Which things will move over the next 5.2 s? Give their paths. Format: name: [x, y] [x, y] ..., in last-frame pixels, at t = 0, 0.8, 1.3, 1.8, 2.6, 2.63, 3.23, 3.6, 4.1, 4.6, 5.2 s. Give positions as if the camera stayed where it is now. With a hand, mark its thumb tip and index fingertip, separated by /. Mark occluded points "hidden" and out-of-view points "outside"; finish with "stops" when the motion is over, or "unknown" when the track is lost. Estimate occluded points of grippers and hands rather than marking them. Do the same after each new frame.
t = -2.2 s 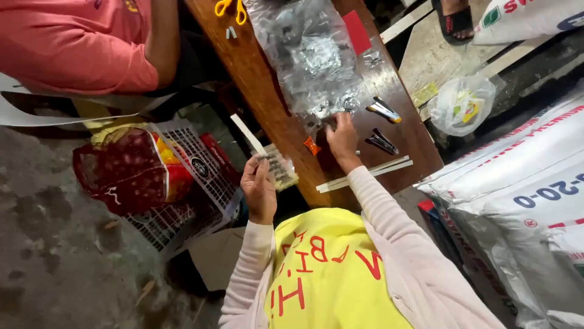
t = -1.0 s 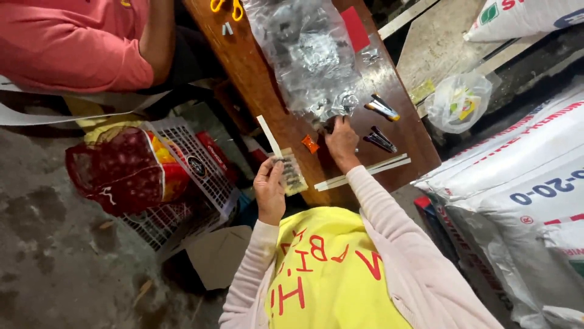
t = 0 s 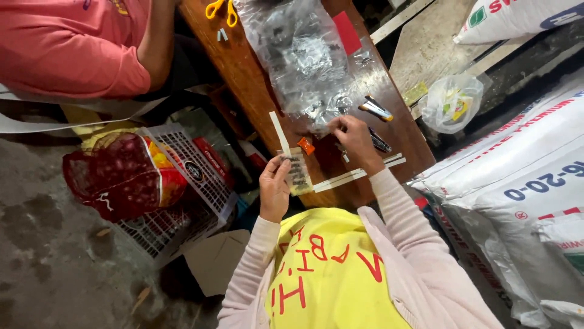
cardboard strip with attached sachets: [292, 167] [340, 180] [340, 179] [341, 177] [337, 173] [337, 173] [345, 168] [348, 167] stops
small clear sachet with dark contents: [325, 129] [348, 153] [352, 168] [352, 161] [344, 163] [343, 163] [349, 162] [350, 162] stops
left hand: [288, 161]/[288, 154] [341, 183]/[342, 175] [340, 177]/[341, 172] [341, 171]/[341, 167] [339, 171]/[340, 162] [338, 170]/[339, 161] [348, 160]/[346, 148] [348, 164]/[347, 151] [342, 164]/[353, 147] [354, 159]/[353, 150] [352, 161]/[350, 153]
right hand: [331, 130]/[330, 128] [354, 155]/[356, 160] [359, 166]/[348, 165] [357, 157]/[357, 150] [359, 160]/[357, 154] [358, 160]/[357, 155] [359, 149]/[360, 146] [354, 146]/[355, 142] [358, 149]/[359, 146] [358, 151]/[359, 148] [358, 151]/[355, 150]

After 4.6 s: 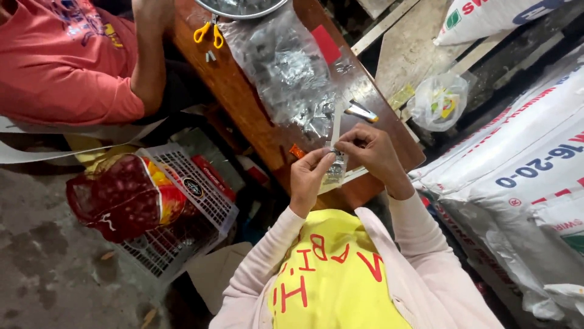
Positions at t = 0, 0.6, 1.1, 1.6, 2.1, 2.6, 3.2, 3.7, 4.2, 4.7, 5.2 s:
cardboard strip with attached sachets: [334, 164] [332, 165] [331, 164] [330, 164] [332, 166] [333, 163] [332, 163] [333, 163] [320, 155] [335, 160] [340, 162]
purple and black stapler: hidden hidden hidden hidden hidden hidden hidden hidden [358, 140] [367, 134] [370, 135]
small clear sachet with dark contents: [337, 162] [334, 160] [332, 158] [331, 158] [332, 160] [334, 157] [333, 158] [335, 158] [322, 152] [337, 155] [342, 155]
left hand: [334, 155]/[333, 147] [333, 157]/[331, 150] [330, 155]/[329, 148] [331, 156]/[328, 149] [332, 156]/[328, 145] [331, 155]/[322, 138] [333, 153]/[330, 146] [334, 151]/[332, 146] [320, 144]/[319, 141] [336, 149]/[333, 144] [343, 154]/[341, 148]
right hand: [336, 146]/[337, 144] [336, 146]/[334, 145] [341, 145]/[339, 146] [334, 145]/[332, 145] [326, 148]/[331, 149] [328, 143]/[333, 146] [326, 145]/[330, 146] [339, 145]/[338, 146] [356, 151]/[365, 132] [351, 147]/[363, 128] [351, 147]/[364, 126]

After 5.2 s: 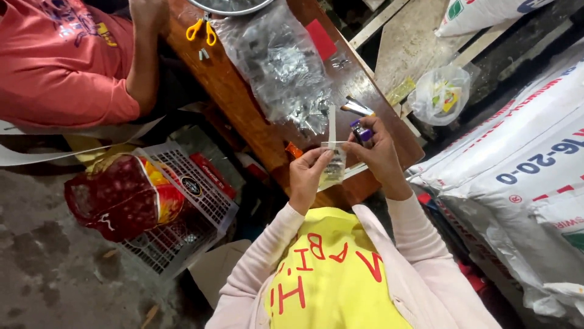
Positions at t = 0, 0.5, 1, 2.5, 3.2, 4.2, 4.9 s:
cardboard strip with attached sachets: [332, 161] [330, 162] [336, 167] [325, 157] [299, 139] [291, 140] [258, 153]
purple and black stapler: [362, 133] [357, 148] [351, 157] [357, 136] stops
left hand: [335, 153]/[333, 147] [331, 156]/[329, 150] [339, 162]/[339, 155] [324, 148]/[325, 143] [288, 103]/[283, 95] [267, 89]/[276, 82] [237, 88]/[250, 81]
right hand: [344, 145]/[357, 124] [344, 163]/[343, 135] [335, 172]/[338, 148] [352, 148]/[350, 128] [338, 150]/[309, 152] [307, 186]/[305, 159] [273, 224]/[260, 222]

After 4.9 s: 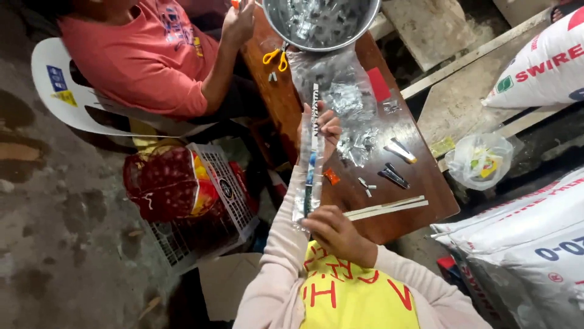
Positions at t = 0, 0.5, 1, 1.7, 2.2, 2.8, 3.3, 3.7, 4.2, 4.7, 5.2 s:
cardboard strip with attached sachets: [311, 163] [308, 154] [317, 151] [317, 151] [317, 161] [324, 170] [327, 179] [329, 185] stops
left hand: [305, 106]/[319, 102] [299, 101]/[310, 98] [307, 84]/[320, 89] [307, 88]/[316, 94] [311, 96]/[318, 102] [319, 106]/[329, 111] [325, 115]/[336, 121] [332, 121]/[342, 129] [334, 126]/[345, 135] stops
right hand: [309, 230]/[301, 223] [328, 220]/[324, 214] [337, 208]/[339, 195] [325, 215]/[330, 197] [327, 212]/[332, 190] [332, 204]/[339, 178] [332, 198]/[342, 173] [333, 190]/[345, 162] [333, 193]/[346, 165] [334, 192]/[350, 162] [336, 192]/[355, 158]

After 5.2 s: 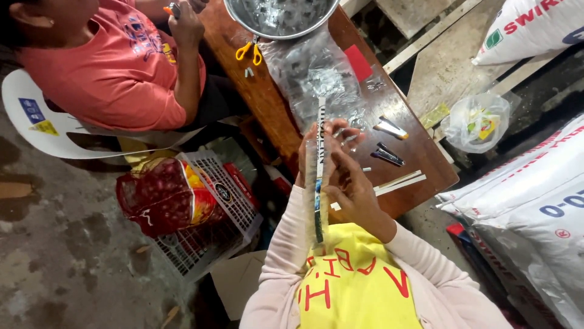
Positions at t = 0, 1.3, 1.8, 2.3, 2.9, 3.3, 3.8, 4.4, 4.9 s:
cardboard strip with attached sachets: [318, 185] [297, 176] [306, 175] [313, 175] [348, 171] [351, 165] [350, 165] [350, 173] [360, 176]
small clear sachet with dark contents: hidden hidden hidden [343, 147] [364, 167] [361, 162] [354, 169] [357, 170] [365, 166]
left hand: [315, 123]/[329, 129] [294, 173]/[295, 169] [306, 170]/[306, 169] [312, 169]/[303, 154] [356, 170]/[355, 167] [355, 164]/[356, 163] [356, 169]/[355, 167] [351, 171]/[355, 164] [362, 177]/[358, 154]
right hand: [324, 188]/[339, 150] [338, 151]/[353, 140] [342, 147]/[357, 136] [346, 146]/[347, 141] [367, 157]/[376, 148] [362, 174]/[365, 156] [365, 168]/[364, 167] [370, 170]/[369, 168] [368, 157]/[369, 151]

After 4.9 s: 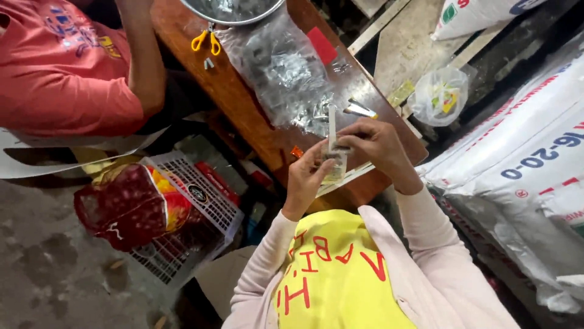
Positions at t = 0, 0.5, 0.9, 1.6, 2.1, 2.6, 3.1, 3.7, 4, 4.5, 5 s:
purple and black stapler: [353, 132] [353, 132] [353, 132] [353, 132] [353, 132] [353, 132] [353, 132] [354, 136] [362, 127] [357, 145] [350, 156]
left hand: [335, 162]/[328, 139] [342, 166]/[332, 140] [335, 162]/[327, 138] [336, 156]/[334, 148] [337, 153]/[337, 148] [338, 151]/[336, 147] [337, 153]/[336, 149] [330, 150]/[329, 145] [331, 152]/[331, 148] [335, 155]/[335, 151] [334, 163]/[337, 156]
right hand: [339, 141]/[340, 135] [335, 142]/[337, 142] [337, 142]/[339, 143] [335, 143]/[335, 145] [336, 144]/[337, 145] [346, 140]/[345, 145] [345, 136]/[343, 141] [353, 146]/[360, 129] [356, 133]/[360, 125] [348, 164]/[342, 136] [339, 171]/[342, 156]

